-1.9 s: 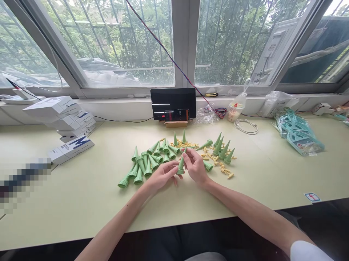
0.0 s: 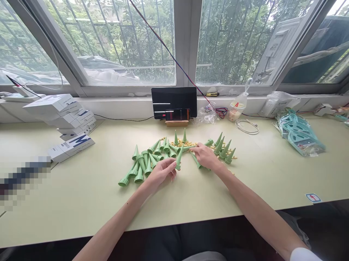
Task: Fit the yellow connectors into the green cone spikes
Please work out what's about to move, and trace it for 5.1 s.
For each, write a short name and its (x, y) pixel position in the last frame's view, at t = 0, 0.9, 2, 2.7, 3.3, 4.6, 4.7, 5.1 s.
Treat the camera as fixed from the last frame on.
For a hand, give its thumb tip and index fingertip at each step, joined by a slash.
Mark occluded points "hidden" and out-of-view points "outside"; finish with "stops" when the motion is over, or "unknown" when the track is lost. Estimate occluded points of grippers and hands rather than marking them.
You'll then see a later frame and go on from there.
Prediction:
green cone spike: (179, 160) (179, 160) (179, 158) (176, 154) (176, 156) stops
small yellow connector: hidden hidden (189, 148) (175, 163) (181, 156) stops
left hand: (178, 162)/(181, 165) (178, 162)/(181, 165) (177, 161)/(179, 163) (175, 160)/(176, 163) (174, 159)/(177, 160) stops
right hand: (196, 151)/(189, 151) (193, 155)/(193, 154) (191, 148)/(189, 152) (178, 165)/(174, 167) (183, 157)/(181, 156) (181, 158)/(178, 159) stops

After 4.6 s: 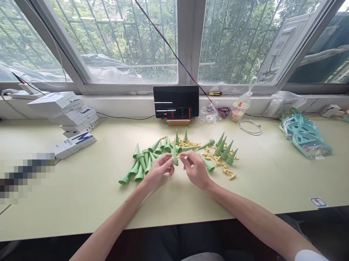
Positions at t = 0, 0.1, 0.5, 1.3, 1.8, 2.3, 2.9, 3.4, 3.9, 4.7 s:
right hand: (182, 158)/(179, 158) (182, 157)/(180, 158) (181, 158)/(180, 159) (181, 158)/(182, 162) (181, 158)/(184, 166) (182, 156)/(187, 167) (179, 160)/(178, 158) (183, 157)/(188, 167) (179, 159)/(178, 157) (179, 160)/(184, 169)

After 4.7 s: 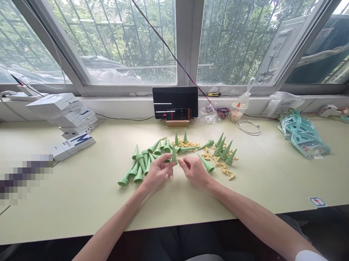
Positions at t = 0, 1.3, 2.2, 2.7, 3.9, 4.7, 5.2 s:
right hand: (179, 160)/(184, 170) (182, 158)/(189, 168) (180, 159)/(182, 167) (180, 159)/(181, 166) (178, 163)/(177, 162) (182, 158)/(189, 168) (179, 162)/(177, 157)

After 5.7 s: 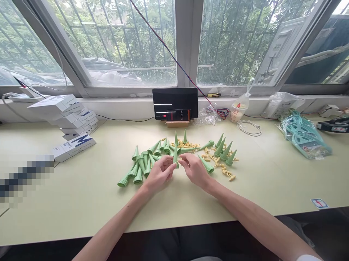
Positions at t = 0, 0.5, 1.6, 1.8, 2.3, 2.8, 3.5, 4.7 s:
right hand: (181, 160)/(179, 159) (181, 159)/(186, 169) (179, 164)/(176, 161) (178, 164)/(176, 162) (182, 159)/(184, 169) (181, 159)/(181, 166) (180, 162)/(182, 168) (178, 163)/(178, 164)

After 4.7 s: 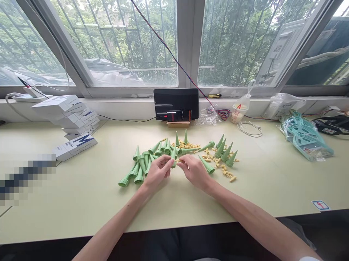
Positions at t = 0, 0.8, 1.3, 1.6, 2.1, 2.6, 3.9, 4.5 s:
green cone spike: (174, 156) (177, 160) (175, 155) (176, 158) (175, 158) (175, 157) (178, 159) (179, 162)
small yellow connector: (178, 161) (181, 163) (179, 160) (179, 161) (179, 163) (179, 162) (182, 162) (182, 167)
left hand: (174, 160)/(174, 162) (178, 167)/(177, 162) (176, 161)/(175, 161) (175, 160)/(174, 165) (177, 166)/(174, 162) (177, 165)/(175, 160) (178, 167)/(178, 162) (178, 166)/(181, 162)
right hand: (179, 163)/(179, 164) (183, 160)/(187, 170) (179, 162)/(177, 158) (180, 161)/(179, 166) (182, 161)/(185, 170) (181, 159)/(182, 168) (182, 161)/(187, 170) (180, 163)/(186, 168)

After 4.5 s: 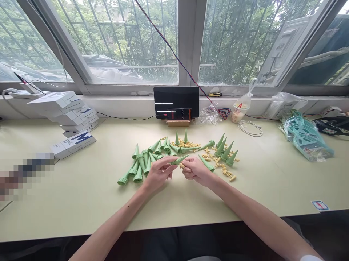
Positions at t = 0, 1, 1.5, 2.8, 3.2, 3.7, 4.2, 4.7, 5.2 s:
green cone spike: (179, 161) (177, 157) (175, 153) (178, 157) (178, 158) (178, 158) (176, 158) (174, 168) (174, 167)
small yellow connector: (182, 166) (180, 164) (178, 159) (178, 164) (177, 166) (177, 166) (177, 165) (178, 174) (176, 174)
left hand: (177, 165)/(181, 161) (177, 164)/(176, 159) (176, 159)/(175, 161) (177, 161)/(178, 162) (177, 162)/(174, 172) (177, 161)/(174, 173) (177, 160)/(174, 170) stops
right hand: (180, 161)/(186, 167) (179, 159)/(182, 169) (179, 158)/(180, 166) (176, 165)/(182, 169) (176, 166)/(183, 172) (173, 167)/(179, 172) (173, 167)/(176, 171) (178, 161)/(180, 170) (178, 161)/(184, 171)

